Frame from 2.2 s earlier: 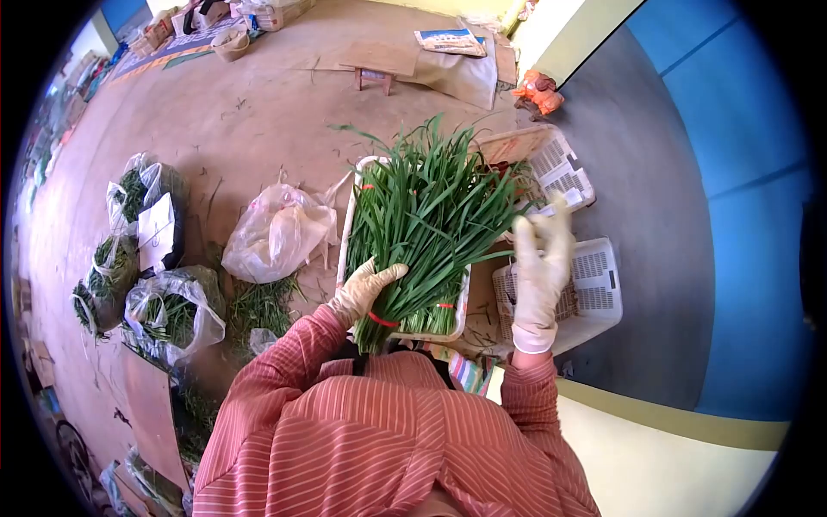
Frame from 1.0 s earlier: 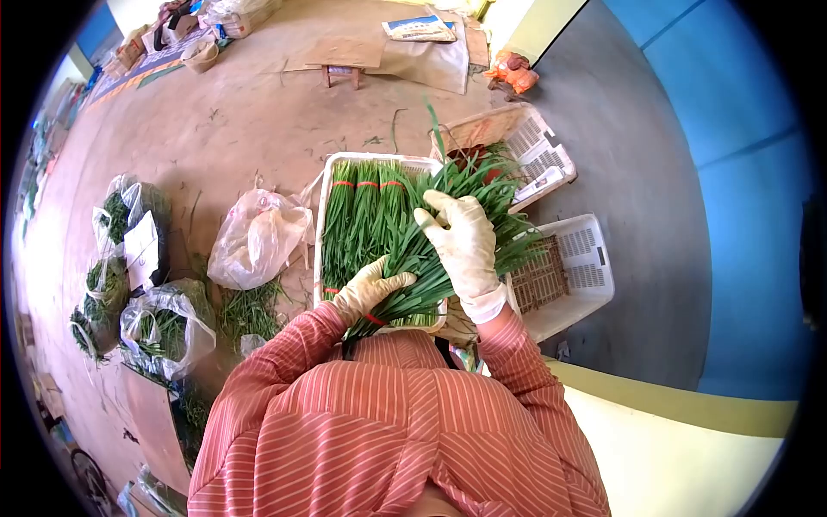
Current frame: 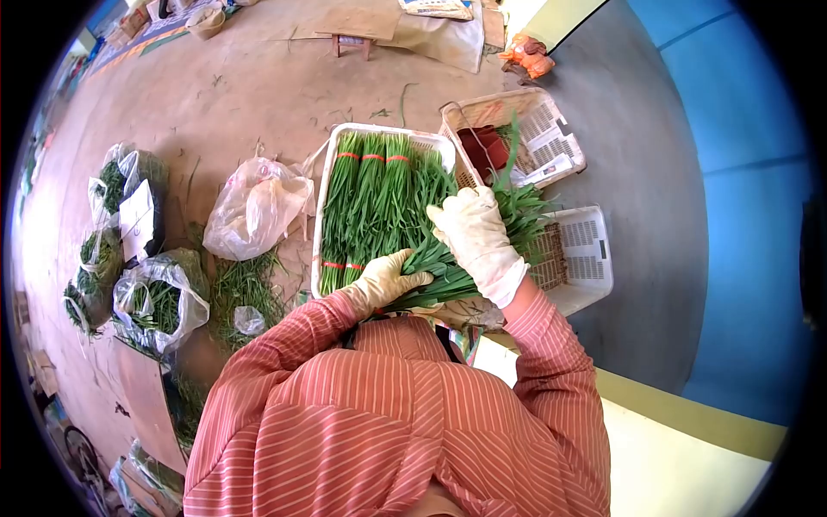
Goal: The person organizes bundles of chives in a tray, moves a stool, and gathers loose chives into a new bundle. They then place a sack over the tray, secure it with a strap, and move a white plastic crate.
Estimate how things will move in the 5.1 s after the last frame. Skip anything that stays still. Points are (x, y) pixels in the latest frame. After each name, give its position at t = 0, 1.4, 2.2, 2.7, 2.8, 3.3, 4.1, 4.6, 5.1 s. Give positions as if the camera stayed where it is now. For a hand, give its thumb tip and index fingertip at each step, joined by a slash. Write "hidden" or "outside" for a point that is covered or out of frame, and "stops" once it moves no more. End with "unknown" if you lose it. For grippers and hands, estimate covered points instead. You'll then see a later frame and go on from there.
chive bundle with red band: (455, 258) (378, 187) (359, 209) (294, 210) (289, 191) (315, 219) (403, 252) (436, 204) (422, 187)
left hand: (430, 281)/(422, 258) (360, 209)/(379, 208) (314, 178)/(355, 184) (315, 193)/(295, 136) (291, 167)/(294, 133) (289, 198)/(304, 178) (368, 228)/(399, 225) (410, 194)/(408, 189) (408, 227)/(408, 205)
right hand: (443, 223)/(437, 215) (398, 172)/(413, 153) (349, 206)/(339, 174) (278, 152)/(272, 123) (264, 178)/(272, 117) (361, 196)/(371, 148) (388, 269)/(410, 204) (426, 198)/(459, 178) (410, 183)/(435, 165)

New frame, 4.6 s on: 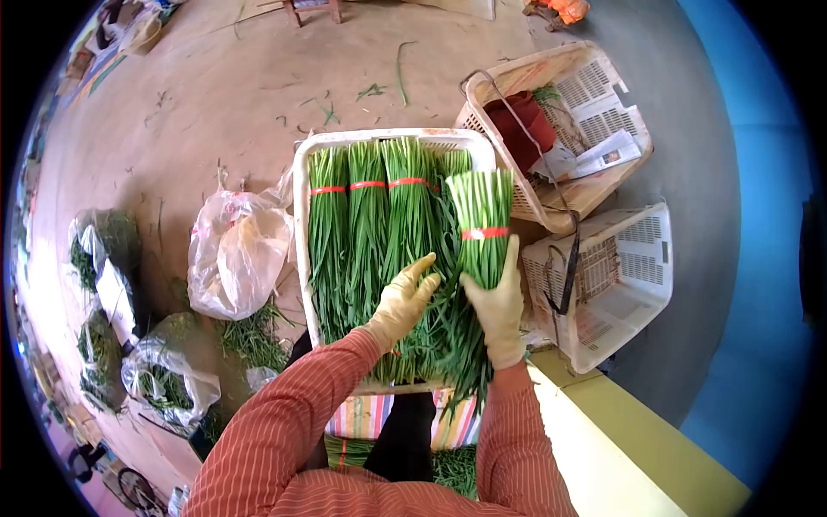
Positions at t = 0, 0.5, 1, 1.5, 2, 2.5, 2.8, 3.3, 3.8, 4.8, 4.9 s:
chive bundle with red band: (481, 284) (449, 220) (446, 219) (452, 213) (434, 215) (453, 220) stops
left hand: (438, 280)/(432, 256) (437, 293)/(432, 254) (432, 295)/(427, 255) (431, 190)/(387, 166) (413, 194)/(377, 163) (455, 257)/(467, 238) (461, 253)/(468, 235) (456, 253)/(467, 235) (455, 252)/(463, 234) (333, 436)/(337, 418) (338, 439)/(345, 430)
right hand: (466, 279)/(518, 238) (431, 214)/(467, 183) (428, 214)/(465, 184) (437, 207)/(481, 182) (416, 213)/(458, 186) (455, 259)/(477, 240) (458, 254)/(476, 237) (460, 283)/(479, 268) (418, 288)/(450, 264) (274, 461)/(271, 456) (276, 466)/(272, 460)

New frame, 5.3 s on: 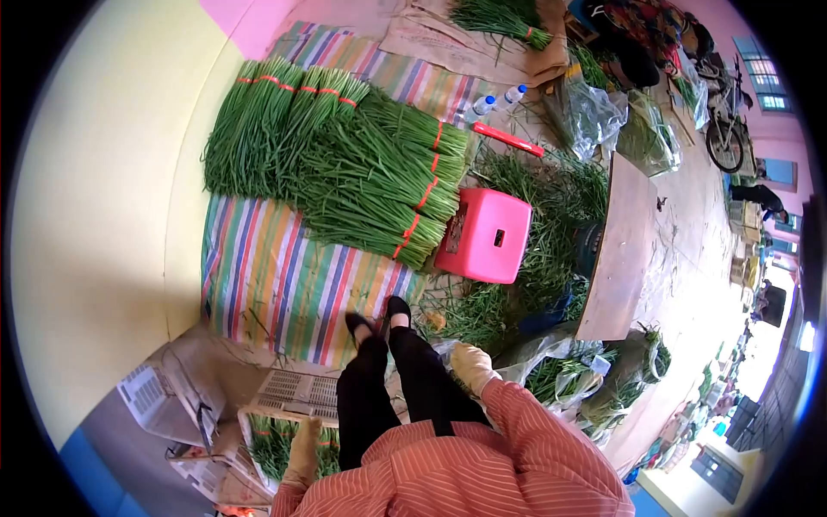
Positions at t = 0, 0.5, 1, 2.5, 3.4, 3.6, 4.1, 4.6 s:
pink plastic stool: (486, 235) (486, 235) (487, 236) (548, 174) stops
chive bundle with red band: (403, 132) (403, 132) (403, 132) (403, 132) (403, 132) (412, 135) (415, 119) (377, 133)
left hand: (303, 417)/(317, 418) (293, 380)/(301, 383) (356, 392)/(366, 406) (433, 201)/(432, 212) (432, 140)/(437, 130) (429, 132)/(433, 120) (430, 149)/(438, 166) (362, 137)/(390, 134)
right hand: (453, 353)/(458, 352) (472, 306)/(479, 296) (476, 234)/(497, 234) (441, 149)/(446, 127) (438, 131)/(442, 116) (438, 154)/(438, 127) (441, 134)/(443, 130) (441, 181)/(448, 155)

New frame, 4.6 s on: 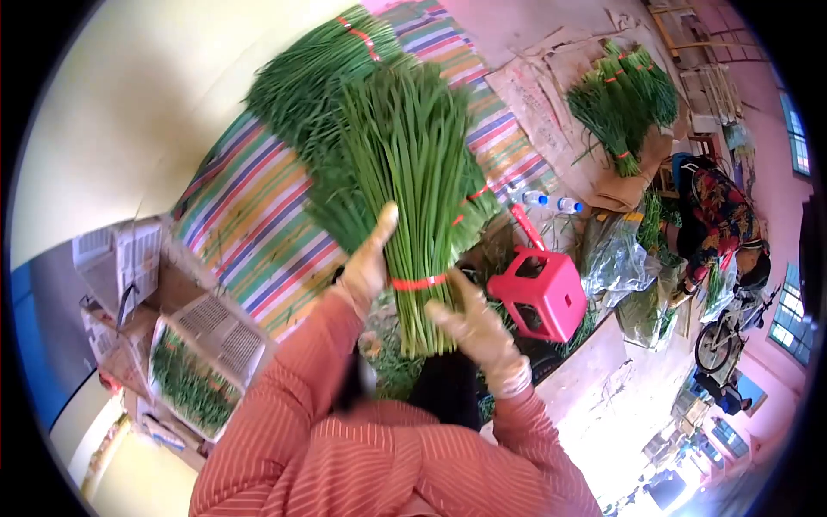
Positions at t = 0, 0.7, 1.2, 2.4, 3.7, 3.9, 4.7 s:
chive bundle with red band: (411, 200) (200, 283) (169, 397) (136, 424) (132, 466) (143, 475) (187, 470)
left hand: (391, 209)/(421, 212) (140, 366)/(179, 312) (174, 476)/(168, 432) (130, 461)/(126, 437) (132, 501)/(130, 490) (145, 512)/(143, 501) (194, 486)/(182, 475)
right hand: (429, 308)/(458, 272) (351, 423)/(333, 324) (202, 458)/(172, 408) (110, 449)/(108, 469) (132, 506)/(124, 498) (129, 488)/(128, 486) (187, 489)/(167, 489)

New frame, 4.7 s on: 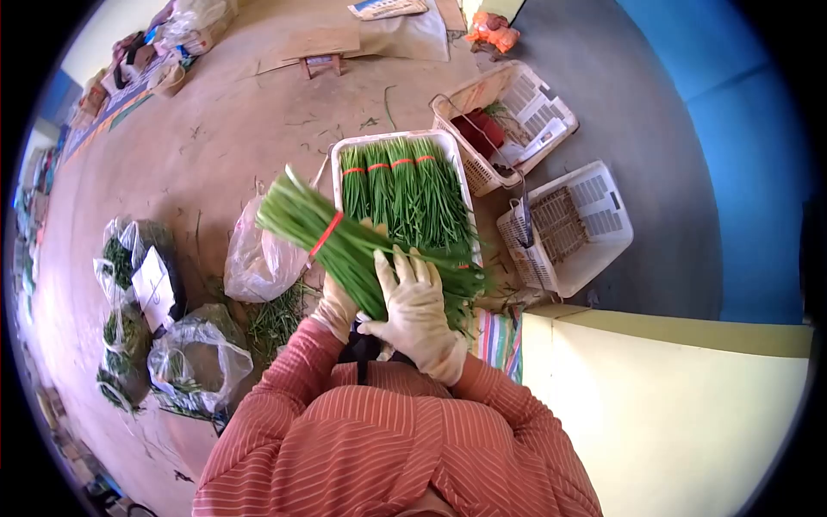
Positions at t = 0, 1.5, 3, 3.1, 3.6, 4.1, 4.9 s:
chive bundle with red band: (433, 189) (433, 189) (429, 183) (430, 186) (445, 180) (510, 179) (475, 149)
chive bundle with red band: (366, 256) (449, 186) (465, 177) (470, 181) (495, 221) (445, 227) (425, 189)
left hand: (338, 240)/(365, 224) (437, 215)/(447, 198) (425, 156)/(427, 158) (424, 158)/(426, 159) (435, 154)/(443, 153) (493, 151)/(500, 152) (457, 129)/(467, 129)
right hand: (364, 325)/(386, 247) (439, 190)/(463, 169) (453, 179)/(479, 163) (459, 181)/(486, 165) (477, 213)/(514, 211) (434, 228)/(460, 207) (416, 190)/(438, 173)

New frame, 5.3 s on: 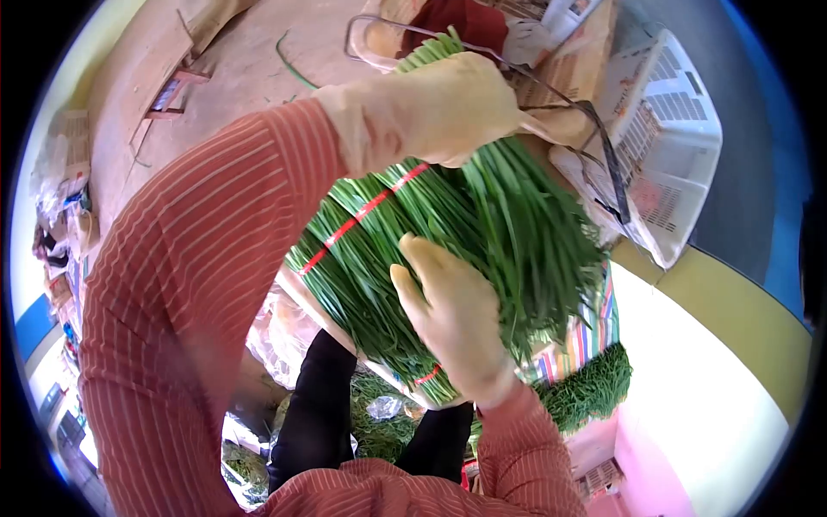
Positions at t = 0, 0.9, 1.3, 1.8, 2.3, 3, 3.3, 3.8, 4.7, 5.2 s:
chive bundle with red band: (504, 181) (585, 272) (482, 196) (472, 198) stops
left hand: (458, 144)/(473, 127) (485, 272)/(501, 225) (473, 270)/(473, 229) (460, 219)/(476, 208) (476, 253)/(488, 222) (508, 213)/(528, 193) (486, 208)/(492, 186) (501, 211)/(499, 194) (522, 245)/(514, 235) (530, 251)/(519, 240)
right hand: (400, 279)/(417, 239) (560, 272)/(602, 210) (455, 194)/(483, 141) (438, 207)/(462, 153) (435, 194)/(465, 147) (491, 246)/(524, 219) (481, 245)/(511, 219) (512, 272)/(540, 247) (517, 284)/(526, 263) (535, 292)/(545, 265)

